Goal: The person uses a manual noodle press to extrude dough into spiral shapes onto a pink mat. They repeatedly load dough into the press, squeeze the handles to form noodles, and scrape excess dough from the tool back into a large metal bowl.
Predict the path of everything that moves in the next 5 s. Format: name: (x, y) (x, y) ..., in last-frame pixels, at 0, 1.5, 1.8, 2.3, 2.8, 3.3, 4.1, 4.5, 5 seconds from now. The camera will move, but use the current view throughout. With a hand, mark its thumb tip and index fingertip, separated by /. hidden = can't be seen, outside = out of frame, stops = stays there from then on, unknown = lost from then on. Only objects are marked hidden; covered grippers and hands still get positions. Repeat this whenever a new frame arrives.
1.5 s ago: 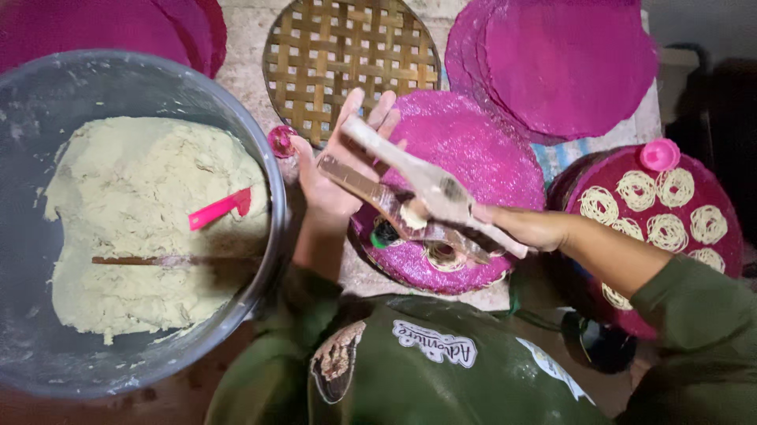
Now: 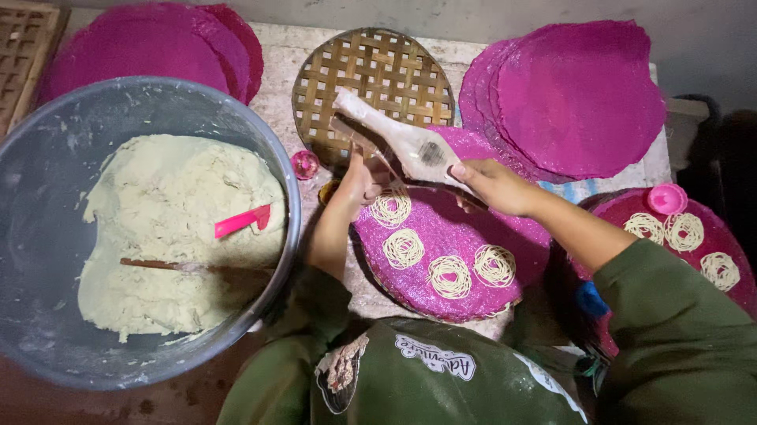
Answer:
wooden noodle press: (416, 153) (433, 140) (437, 124) (451, 108) (481, 149) (485, 138) (496, 123) (534, 106) (416, 336)
left hand: (360, 143)/(395, 162) (347, 84)/(365, 94) (351, 78)/(388, 71) (381, 115)/(392, 123) (397, 67)/(430, 79) (403, 67)/(424, 93) (442, 93)/(458, 126) (464, 124)/(460, 92) (405, 355)/(436, 318)
right hand: (456, 168)/(452, 189) (466, 143)/(476, 175) (472, 134)/(483, 163) (481, 129)/(481, 154) (520, 155)/(509, 195) (515, 150)/(521, 177) (530, 140)/(533, 167) (554, 138)/(545, 159) (506, 358)/(487, 268)

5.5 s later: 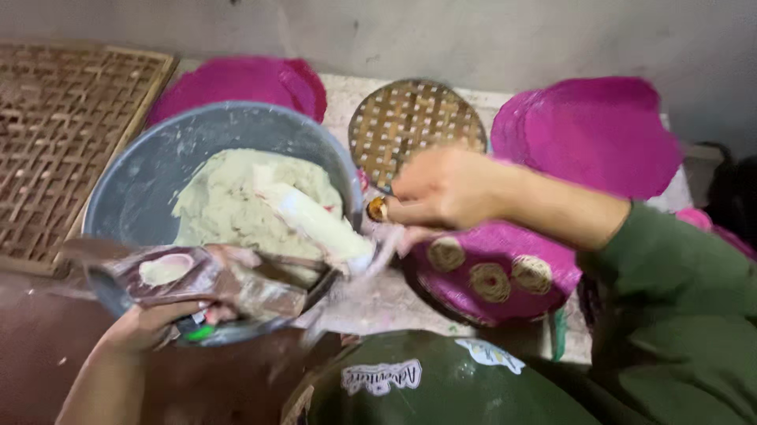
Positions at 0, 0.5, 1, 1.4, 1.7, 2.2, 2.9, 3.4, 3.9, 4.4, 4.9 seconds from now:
wooden noodle press: (242, 266) (139, 239) (107, 244) (121, 240) (120, 235) (168, 233) (194, 220) (141, 216) (135, 196) (198, 212) (192, 201)
wooden spatula stick: (287, 260) (261, 241) (239, 227) (225, 242) (254, 274) (223, 207) (215, 190) (182, 192) (229, 205) (222, 212) (147, 206)
left hand: (265, 312)/(271, 281) (182, 257)/(166, 240) (152, 265)/(131, 249) (160, 264)/(148, 251) (158, 254)/(141, 242) (206, 240)/(155, 207) (214, 230)/(175, 197) (177, 229)/(149, 204) (187, 214)/(139, 183) (219, 233)/(158, 183) (209, 235)/(212, 230)
right hand: (407, 243)/(403, 217) (286, 242)/(292, 227) (297, 229)/(295, 220) (260, 248)/(267, 246) (281, 277)/(280, 275) (260, 199)/(252, 199) (262, 184)/(253, 180) (258, 207)/(230, 189) (259, 216)/(245, 200) (250, 213)/(256, 212) (242, 196)/(218, 188)

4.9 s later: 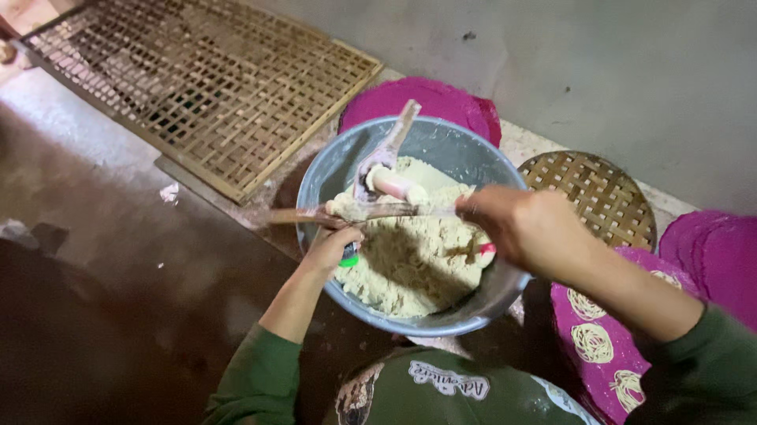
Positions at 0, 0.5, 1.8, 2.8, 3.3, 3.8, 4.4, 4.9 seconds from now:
wooden noodle press: (361, 198) (379, 217) (380, 226) (347, 195) (348, 205) (357, 202) (333, 204) (346, 210)
wooden spatula stick: (420, 210) (426, 210) (401, 247) (422, 259) (447, 211) (429, 204) (479, 193) (455, 203)
left hand: (361, 233)/(364, 229) (387, 249)/(381, 211) (383, 246)/(376, 202) (370, 216)/(359, 188) (371, 221)/(368, 203) (383, 228)/(342, 171) (336, 248)/(339, 232) (332, 248)/(344, 219)
right hand: (473, 228)/(456, 213) (474, 215)/(466, 210) (427, 263)/(418, 244) (436, 276)/(420, 259) (467, 236)/(450, 217) (450, 221)/(445, 193) (488, 207)/(471, 190) (458, 212)/(447, 195)

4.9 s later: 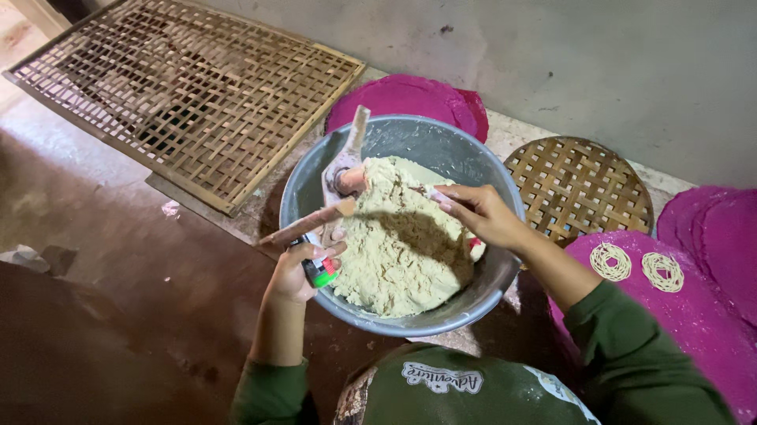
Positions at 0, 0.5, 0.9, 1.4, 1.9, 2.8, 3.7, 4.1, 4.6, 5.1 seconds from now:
wooden noodle press: (329, 213) (387, 229) (489, 306) (663, 358) (746, 403) (702, 352) (703, 347) (731, 387) (733, 379) (744, 383)
wooden spatula stick: (438, 197) (424, 265) stops
left hand: (316, 252)/(327, 222) (374, 286)/(389, 264) (494, 338)/(495, 310) (641, 386)/(641, 345) (657, 287)/(707, 281) (630, 248)/(648, 258) (600, 316)/(599, 312) (676, 303)/(684, 289) (677, 268)/(689, 286) (679, 269)/(691, 284)
right hand: (441, 206)/(429, 190) (461, 201)/(431, 160) (580, 335)/(572, 295) outside/(720, 332) outside (753, 408)/outside (756, 398)/(722, 412) outside outside outside

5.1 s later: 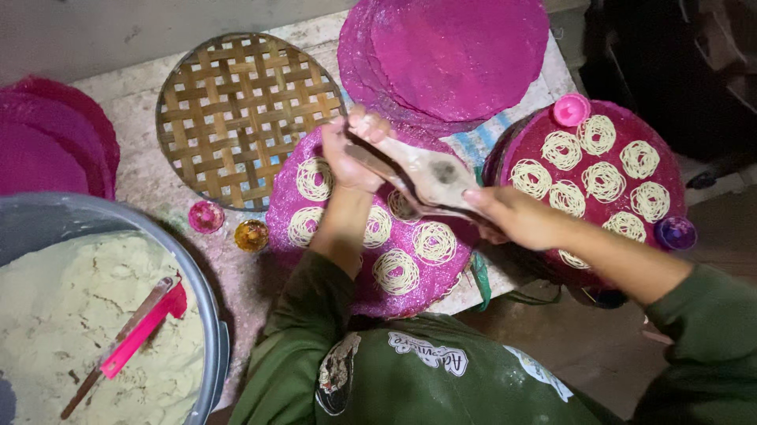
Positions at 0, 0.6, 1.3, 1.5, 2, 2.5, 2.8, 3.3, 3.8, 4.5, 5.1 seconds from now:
wooden noodle press: (428, 179) (444, 155) (432, 133) (414, 132) (412, 130) (423, 104) (449, 91) (465, 167) (463, 159) (480, 140) (449, 168)
left hand: (338, 116)/(353, 125) (390, 144)/(407, 159) (327, 63)/(355, 80) (318, 68)/(342, 87) (321, 74)/(340, 85) (362, 88)/(393, 114) (379, 129)/(368, 130) (365, 102)/(391, 126) (364, 97)/(392, 120) (419, 134)/(441, 150) (427, 209)/(416, 177)
right hand: (471, 190)/(481, 224) (490, 176)/(488, 199) (475, 143)/(482, 181) (454, 142)/(462, 172) (449, 135)/(459, 165) (465, 118)/(475, 148) (485, 115)/(482, 143) (506, 179)/(517, 204) (503, 177)/(506, 187) (521, 163)/(520, 184) (495, 213)/(482, 199)

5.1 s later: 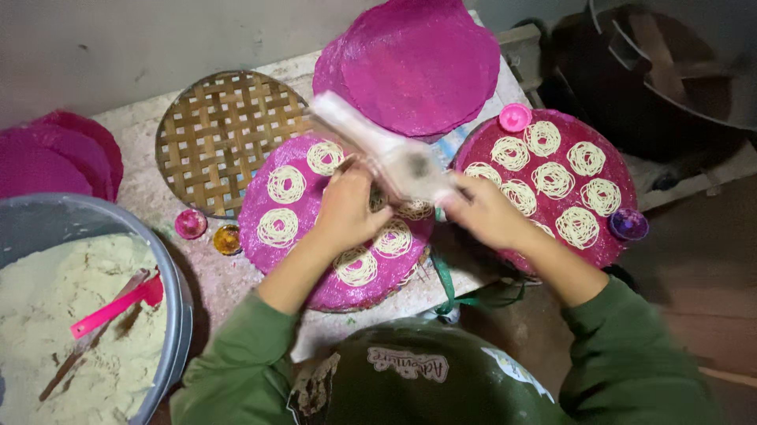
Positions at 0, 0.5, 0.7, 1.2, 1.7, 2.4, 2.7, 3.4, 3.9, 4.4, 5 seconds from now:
wooden noodle press: (400, 168) (132, 347) (111, 402) outside outside outside outside outside outside outside outside
wooden spatula stick: (92, 336) (92, 336) (92, 336) (92, 336) (92, 336) (92, 336) (82, 335) (59, 333) (73, 346) outside outside
small scrap of noodle dough: hidden (419, 194) (416, 191) (398, 170) hidden hidden hidden hidden hidden hidden hidden
left hand: (385, 207)/(375, 178) (192, 342)/(187, 324) (159, 377)/(149, 361) (102, 401)/(83, 390) (73, 420)/(53, 409) outside/(92, 411) outside outside outside outside outside
right hand: (438, 202)/(432, 195) (413, 204)/(411, 182) (420, 218)/(404, 178) (403, 177)/(401, 164) (67, 325)/(41, 327) outside/(120, 406) (36, 279)/outside (131, 296)/(112, 292) (128, 328)/(130, 321) outside outside

